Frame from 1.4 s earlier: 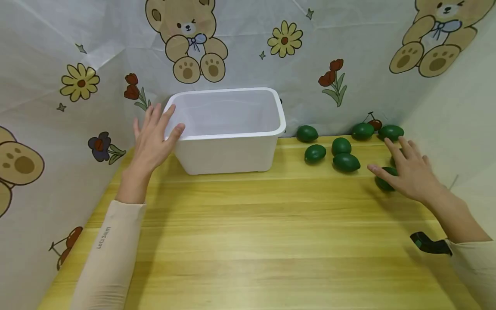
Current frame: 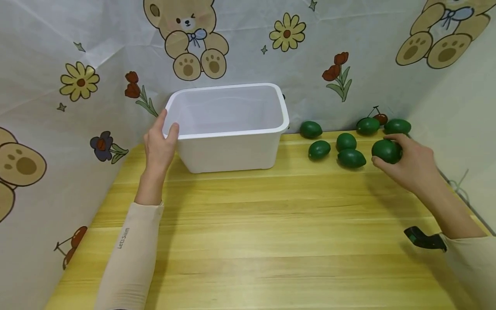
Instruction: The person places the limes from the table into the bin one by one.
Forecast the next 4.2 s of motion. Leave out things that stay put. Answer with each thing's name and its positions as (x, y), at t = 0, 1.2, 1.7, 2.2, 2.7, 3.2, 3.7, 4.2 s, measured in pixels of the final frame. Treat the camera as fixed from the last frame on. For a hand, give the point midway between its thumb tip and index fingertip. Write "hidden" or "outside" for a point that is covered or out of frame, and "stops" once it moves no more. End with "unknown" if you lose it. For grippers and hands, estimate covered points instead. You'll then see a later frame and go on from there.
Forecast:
green lime: (386, 152) (283, 111) hidden hidden hidden hidden hidden hidden
right hand: (384, 148) (279, 110) (277, 117) (296, 125) (329, 130) (351, 135) (353, 153) (350, 155)

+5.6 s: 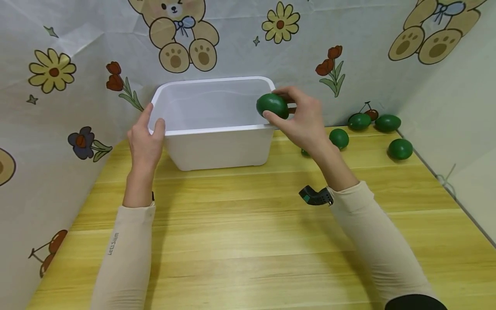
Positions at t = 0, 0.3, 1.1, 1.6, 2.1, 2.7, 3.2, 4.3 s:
green lime: (400, 149) (400, 149) (400, 149) (400, 149) (400, 149) (400, 149) (396, 148) (383, 139)
right hand: (273, 103) (263, 107) (277, 112) (309, 118) (353, 125) (404, 135) (399, 142) (386, 134)

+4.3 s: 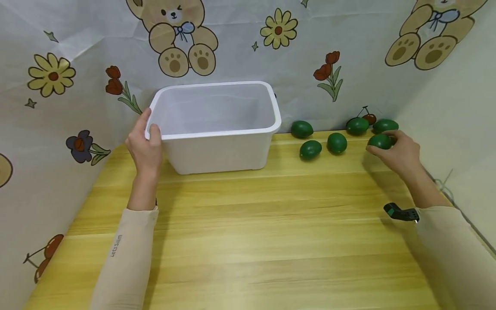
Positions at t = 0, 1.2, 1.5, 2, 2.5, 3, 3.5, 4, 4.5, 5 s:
green lime: (381, 143) (296, 98) (270, 105) (264, 113) (257, 118) (251, 123) (246, 128) stops
right hand: (384, 138) (295, 96) (269, 104) (262, 112) (267, 115) (278, 109) (310, 115) (332, 121) (343, 129) (340, 137)

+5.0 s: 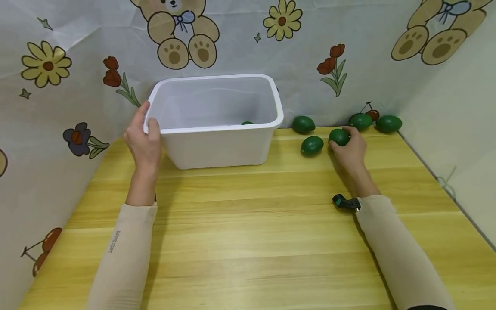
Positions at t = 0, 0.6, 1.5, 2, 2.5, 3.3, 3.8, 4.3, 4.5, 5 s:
green lime: (339, 138) (342, 128) (309, 111) (272, 101) (258, 111) hidden hidden hidden hidden hidden
right hand: (343, 133) (346, 123) (315, 103) (277, 95) (262, 106) (265, 108) (292, 100) (315, 117) (318, 122) (313, 136)

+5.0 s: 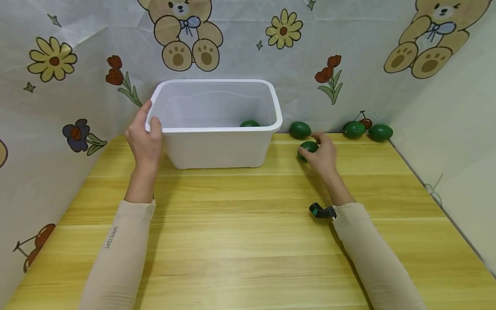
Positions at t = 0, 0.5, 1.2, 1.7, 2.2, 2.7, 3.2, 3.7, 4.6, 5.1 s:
green lime: (308, 150) (307, 149) (315, 131) (296, 107) (268, 111) (265, 114) hidden hidden hidden hidden
right hand: (310, 141) (307, 147) (314, 128) (293, 100) (263, 109) (262, 111) (276, 109) (304, 115) (308, 125) (295, 130)

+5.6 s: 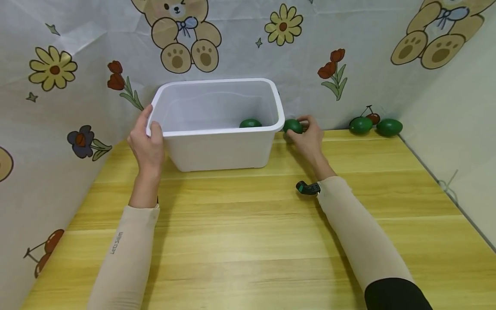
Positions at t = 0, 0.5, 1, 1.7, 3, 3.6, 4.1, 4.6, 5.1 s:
green lime: (293, 127) (296, 95) (270, 90) (258, 119) stops
green lime: (360, 125) (360, 125) (360, 125) (360, 125) (360, 125) (358, 124) (357, 127) (347, 120) (321, 105)
right hand: (297, 125) (303, 91) (276, 85) (296, 92) (371, 114) (362, 119) (359, 127) (349, 116) (325, 100)

